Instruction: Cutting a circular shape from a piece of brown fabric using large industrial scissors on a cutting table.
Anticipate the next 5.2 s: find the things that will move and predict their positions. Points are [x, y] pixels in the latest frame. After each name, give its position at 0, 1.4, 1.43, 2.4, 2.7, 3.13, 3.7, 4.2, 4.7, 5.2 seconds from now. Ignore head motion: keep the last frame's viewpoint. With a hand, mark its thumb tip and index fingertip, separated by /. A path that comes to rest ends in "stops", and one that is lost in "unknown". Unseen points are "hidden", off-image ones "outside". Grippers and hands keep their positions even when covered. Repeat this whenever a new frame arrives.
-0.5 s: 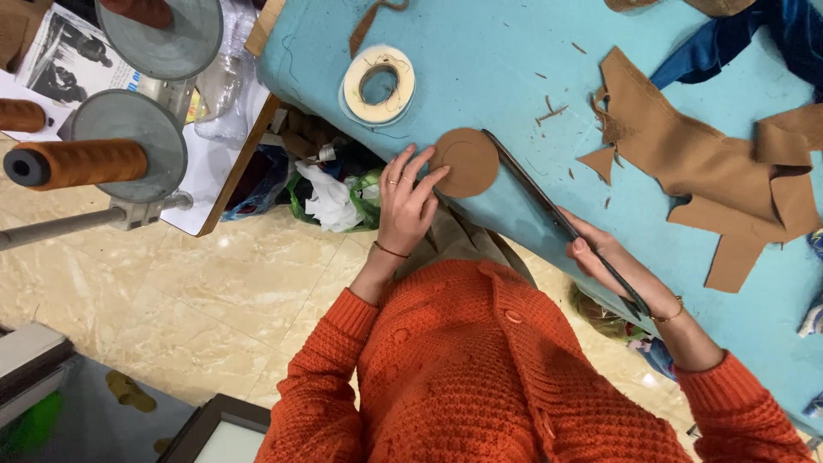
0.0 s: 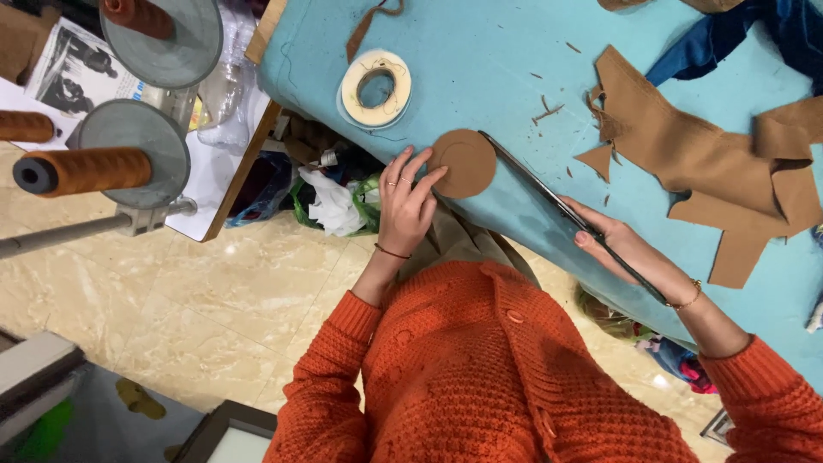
large industrial scissors: [579, 223] [766, 254] [765, 254] outside outside stops
brown fabric circle: [462, 163] [664, 170] [664, 177] [655, 196] [644, 205] [653, 204] [660, 203] [665, 200] [674, 196] [674, 198]
left hand: [424, 188]/[445, 170] [677, 172]/[670, 165] [676, 171]/[669, 169] [641, 182]/[640, 168] [621, 199]/[618, 195] [645, 205]/[648, 204] [641, 211]/[641, 207] [627, 226]/[642, 211] [664, 201]/[668, 199] [669, 200]/[677, 198]
right hand: [574, 225]/[558, 193] [737, 277]/[756, 242] [735, 276]/[758, 241] [782, 272]/outside [693, 235]/[709, 226] [655, 216]/[664, 212] [664, 215]/[669, 211] [667, 216]/[669, 214] [672, 213]/[699, 184] [677, 203]/[675, 199]

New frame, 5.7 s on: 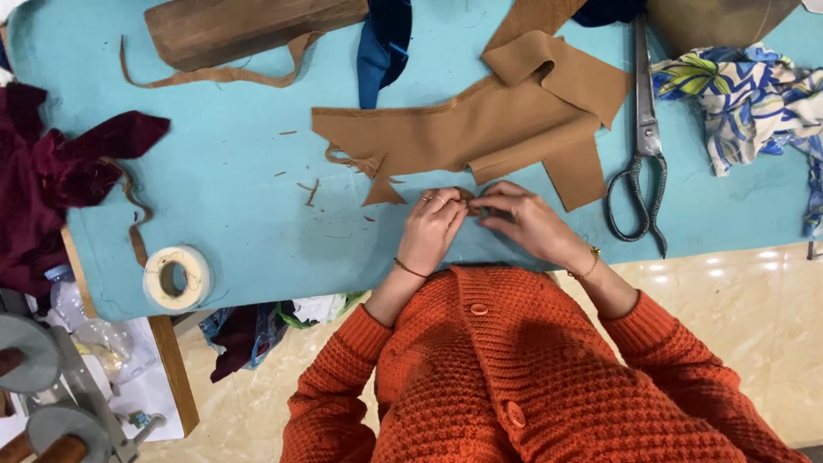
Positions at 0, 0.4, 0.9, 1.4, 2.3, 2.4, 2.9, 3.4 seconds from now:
brown fabric circle: [468, 202] [465, 198] [469, 200] [465, 202] [422, 165] [366, 158] [213, 124] hidden
large irregular brown fabric piece: [473, 129] [473, 129] [473, 129] [473, 129] [473, 129] [473, 129] [476, 129] [301, 84]
wide curved brown fabric strip: [526, 27] [526, 27] [526, 27] [526, 27] [526, 27] [526, 27] [526, 27] [553, 82]
left hand: [464, 207]/[462, 207] [470, 210]/[461, 205] [465, 206]/[471, 198] [462, 203]/[463, 208] [417, 166]/[406, 169] [369, 175]/[355, 181] [458, 187]/[434, 133] [217, 82]/[206, 66]
right hand: [482, 219]/[472, 204] [473, 211]/[477, 194] [472, 211]/[473, 200] [509, 206]/[509, 190] [505, 199]/[505, 189] [505, 202]/[502, 189] [531, 77]/[562, 5] [645, 183]/[638, 144]

